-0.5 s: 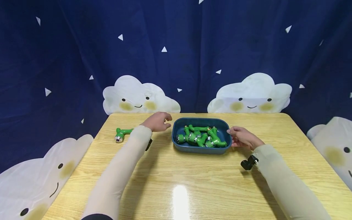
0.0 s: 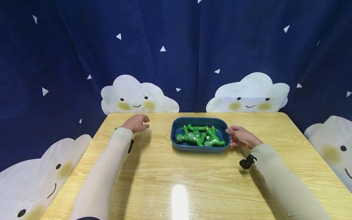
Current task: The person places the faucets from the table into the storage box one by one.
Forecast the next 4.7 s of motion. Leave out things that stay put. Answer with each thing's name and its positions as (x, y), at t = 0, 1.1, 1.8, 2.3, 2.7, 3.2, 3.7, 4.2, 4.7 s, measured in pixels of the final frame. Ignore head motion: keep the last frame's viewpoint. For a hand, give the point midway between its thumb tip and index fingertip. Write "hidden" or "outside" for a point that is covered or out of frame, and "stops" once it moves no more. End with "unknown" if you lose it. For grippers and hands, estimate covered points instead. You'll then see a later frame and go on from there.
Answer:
green faucet with chrome end: (117, 129) (130, 131) hidden hidden hidden hidden hidden hidden (133, 132)
left hand: (151, 124) (130, 128) (131, 131) (132, 133) (130, 131) (130, 132) (130, 131) (130, 133) (133, 132)

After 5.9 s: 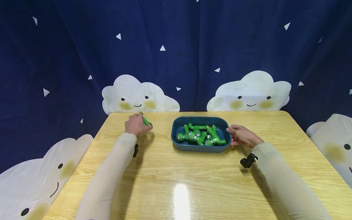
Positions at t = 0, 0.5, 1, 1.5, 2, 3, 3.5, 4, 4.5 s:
green faucet with chrome end: (144, 120) (154, 119) (162, 118) (170, 119) (175, 121) (189, 122) (192, 123) (194, 126) hidden
left hand: (149, 121) (158, 120) (167, 120) (174, 121) (179, 121) (193, 124) (194, 124) (196, 131) (197, 130)

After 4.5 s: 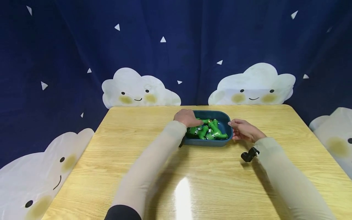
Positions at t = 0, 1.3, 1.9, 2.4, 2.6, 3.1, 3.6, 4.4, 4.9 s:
left hand: (199, 125) (196, 121) (189, 118) (185, 110) (185, 113) (186, 130) (187, 137) (183, 137) (182, 134)

